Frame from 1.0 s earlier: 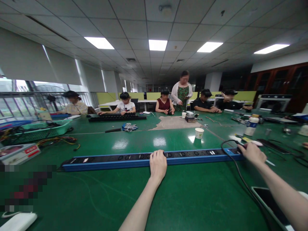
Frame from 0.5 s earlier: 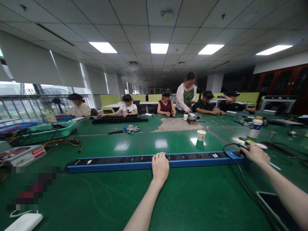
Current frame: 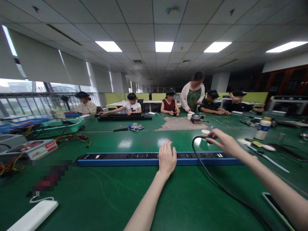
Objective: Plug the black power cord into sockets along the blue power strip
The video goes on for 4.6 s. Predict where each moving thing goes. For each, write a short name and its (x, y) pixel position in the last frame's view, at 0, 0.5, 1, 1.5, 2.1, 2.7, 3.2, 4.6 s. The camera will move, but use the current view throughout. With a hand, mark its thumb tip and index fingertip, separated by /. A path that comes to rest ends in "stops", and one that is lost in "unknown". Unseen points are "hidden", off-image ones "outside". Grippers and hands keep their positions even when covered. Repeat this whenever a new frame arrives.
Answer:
black power cord: (215, 182) (157, 202) (113, 198) (110, 197) (112, 199) (111, 199) (128, 197) (146, 183)
left hand: (175, 150)/(175, 144) (150, 148)/(149, 148) (106, 153)/(103, 156) (108, 153)/(105, 153) (109, 154)/(104, 155) (109, 153)/(104, 154) (111, 145)/(116, 144) (117, 148)/(112, 151)
right hand: (209, 140)/(210, 138) (193, 149)/(190, 147) (205, 155)/(202, 152) stops

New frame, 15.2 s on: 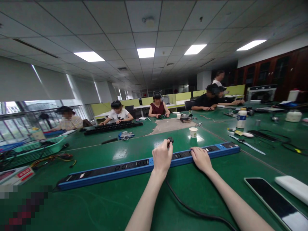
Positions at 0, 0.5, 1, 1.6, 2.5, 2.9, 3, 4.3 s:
black power cord: (185, 205) (168, 196) (173, 184) (182, 180) (187, 178) (188, 180) (187, 179) hidden
left hand: (171, 144)/(171, 143) (171, 155)/(172, 151) (171, 156)/(169, 154) (166, 150)/(162, 146) (158, 159)/(159, 156) stops
right hand: (193, 152)/(190, 150) (181, 151)/(176, 149) (177, 141)/(177, 138) (181, 144)/(185, 146) (181, 147)/(184, 147) stops

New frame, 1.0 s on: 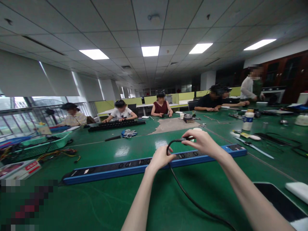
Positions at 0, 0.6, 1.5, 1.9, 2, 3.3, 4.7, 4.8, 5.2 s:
black power cord: (180, 185) (187, 181) (192, 180) (193, 182) (192, 180) hidden (206, 190) (206, 190) hidden
left hand: (176, 156)/(174, 154) (171, 150)/(166, 145) (163, 158)/(163, 155) stops
right hand: (185, 141)/(184, 138) (186, 144)/(191, 147) (185, 148)/(189, 148) stops

